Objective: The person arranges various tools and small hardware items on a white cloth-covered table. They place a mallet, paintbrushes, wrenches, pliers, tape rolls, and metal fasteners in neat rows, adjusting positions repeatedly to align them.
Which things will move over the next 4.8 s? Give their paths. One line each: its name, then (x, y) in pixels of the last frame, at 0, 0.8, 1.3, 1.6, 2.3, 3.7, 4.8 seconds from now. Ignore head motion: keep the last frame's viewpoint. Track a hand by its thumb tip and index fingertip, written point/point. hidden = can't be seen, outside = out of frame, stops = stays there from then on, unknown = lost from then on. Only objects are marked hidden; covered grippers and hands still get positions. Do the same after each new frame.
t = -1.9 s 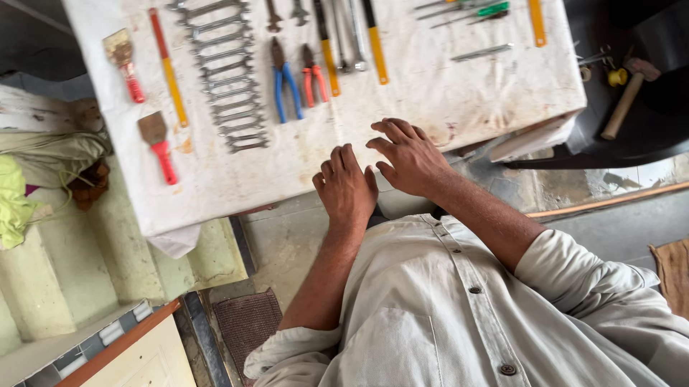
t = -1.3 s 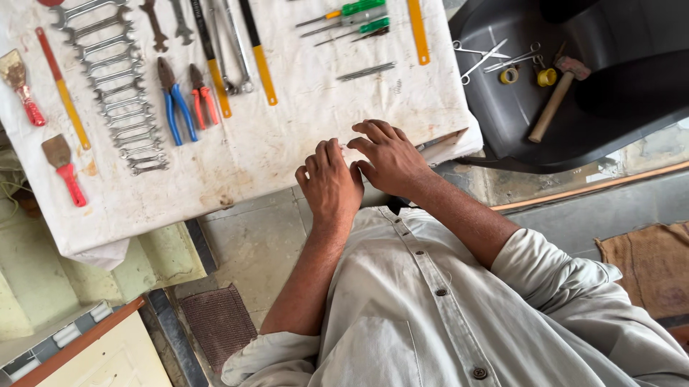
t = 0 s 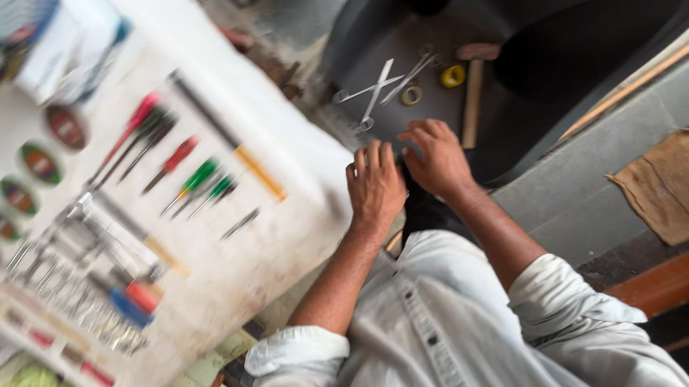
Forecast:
mallet with red head and wooden handle: (474, 88) (471, 90) (490, 100) (485, 126) (346, 272) (309, 266) (290, 297)
left hand: (392, 167)/(386, 145) (433, 136)/(427, 120) (461, 137)/(452, 116) (464, 179)/(453, 156) (314, 316)/(291, 322) (308, 297)/(287, 292) (283, 322)/(271, 324)
right hand: (407, 151)/(401, 136) (462, 103)/(477, 94) (482, 110)/(495, 103) (475, 146)/(485, 131) (360, 283)/(349, 257) (326, 266)/(306, 253) (310, 286)/(291, 277)

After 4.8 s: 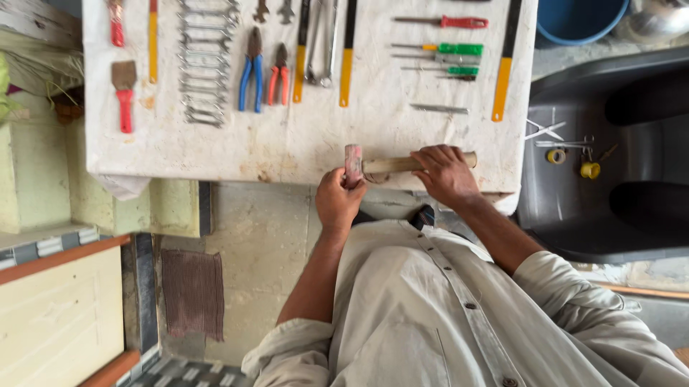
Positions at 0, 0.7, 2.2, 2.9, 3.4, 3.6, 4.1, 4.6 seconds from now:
mallet with red head and wooden handle: (401, 164) (302, 152) (288, 150) (292, 144) stops
left hand: (362, 181)/(349, 174) (272, 167)/(259, 157) (256, 162)/(245, 153) (250, 174)/(243, 163) (189, 167)/(183, 157) (152, 158)/(146, 148) (144, 125)/(129, 123) (135, 70)/(116, 52)
right hand: (415, 174)/(414, 153) (318, 164)/(317, 145) (305, 164)/(304, 142) (287, 172)/(279, 156) (229, 162)/(221, 154) (191, 149)/(183, 142) (154, 137)/(151, 133) (126, 81)/(120, 73)

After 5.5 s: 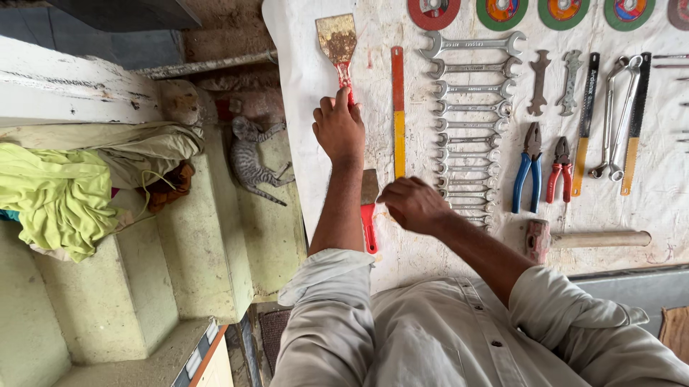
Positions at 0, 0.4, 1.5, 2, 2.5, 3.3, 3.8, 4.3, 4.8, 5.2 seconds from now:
mallet with red head and wooden handle: (584, 240) (584, 240) (584, 240) (584, 240) (584, 240) (584, 240) (565, 240) (569, 247) (588, 245) (588, 245)
rusty scraper with bright red handle: (368, 210) (368, 210) (354, 181) (355, 178) (338, 175) stops
left hand: (356, 108)/(345, 90) (362, 149)/(344, 133) (362, 212)/(350, 210) (367, 220)/(350, 216) (405, 241)/(389, 228) (517, 263)/(506, 249) (522, 260)/(509, 247) (554, 269)/(550, 244) (618, 274)/(613, 260) (649, 290)/(648, 285)
right hand: (389, 206)/(382, 202) (394, 227)/(387, 222) (401, 243)/(395, 241) (403, 243)/(397, 239) (427, 236)/(420, 231) (570, 259)/(564, 253) (595, 258)/(589, 245) (594, 264)/(590, 250) (655, 260)/(649, 250) (672, 271)/(664, 260)

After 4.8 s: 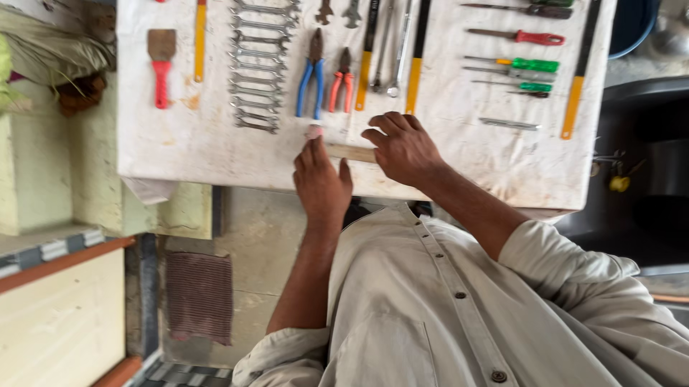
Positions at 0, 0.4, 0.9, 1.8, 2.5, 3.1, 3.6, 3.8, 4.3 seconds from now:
left hand: (345, 162)/(318, 133) (365, 178)/(336, 155) (385, 170)/(358, 144) (518, 165)/(502, 136) (618, 139)/(619, 103) (636, 144)/(643, 117) (574, 163)/(555, 147) (562, 160)/(551, 156) (580, 161)/(570, 166)
right hand: (377, 150)/(366, 135) (393, 164)/(376, 145) (401, 166)/(390, 151) (518, 163)/(511, 144) (639, 121)/(626, 108) (633, 124)/(627, 113) (598, 161)/(598, 146) (597, 161)/(599, 150) (607, 154)/(606, 153)

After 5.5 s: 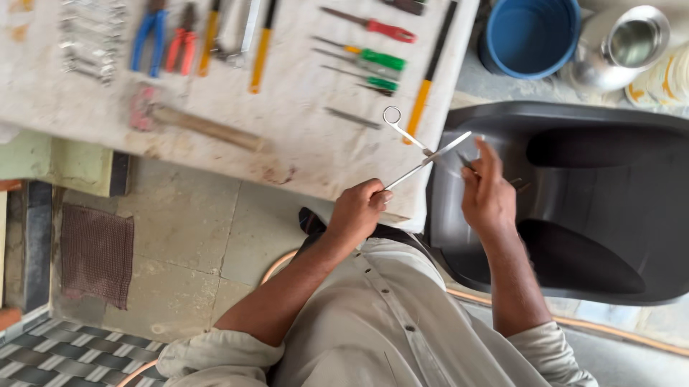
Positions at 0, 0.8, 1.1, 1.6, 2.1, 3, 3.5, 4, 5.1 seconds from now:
steel scissors with ring handles: (423, 159) (234, 207) (213, 210) (173, 149) (113, 102) (81, 83) (62, 81) (54, 74) (54, 74)
steel scissors with ring handles: (487, 178) (311, 202) (292, 188) (235, 139) (205, 107) (173, 139) (177, 106) (189, 116) (186, 116)
left hand: (387, 194)/(383, 199) (174, 230)/(175, 224) (152, 242)/(145, 225) (128, 186)/(135, 178) (66, 132)/(74, 125) (1, 53)/(12, 64) outside (75, 105)/(78, 70) (65, 88)/(71, 65)
right hand: (467, 171)/(482, 144) (241, 220)/(224, 206) (214, 212)/(196, 204) (133, 149)/(113, 137) (79, 73)/(82, 53) (65, 98)/(75, 105) (79, 43)/(91, 55) (110, 88)/(122, 85) (126, 98)/(127, 93)

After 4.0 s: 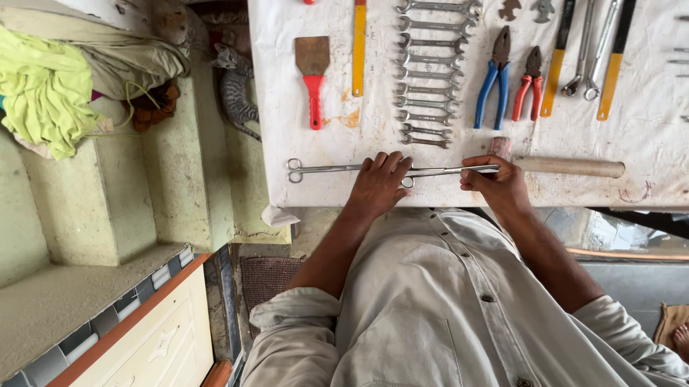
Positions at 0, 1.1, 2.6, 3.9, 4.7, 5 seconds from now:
steel scissors with ring handles: (445, 171) (417, 169) (397, 165) (376, 152) stops
left hand: (409, 195)/(409, 160) (368, 176)/(376, 153) (397, 159)/(400, 152) (542, 142)/(563, 115) outside outside
right hand: (464, 173)/(464, 165) (459, 176)/(461, 171) (448, 168)/(449, 159) (569, 147)/(582, 123) outside outside

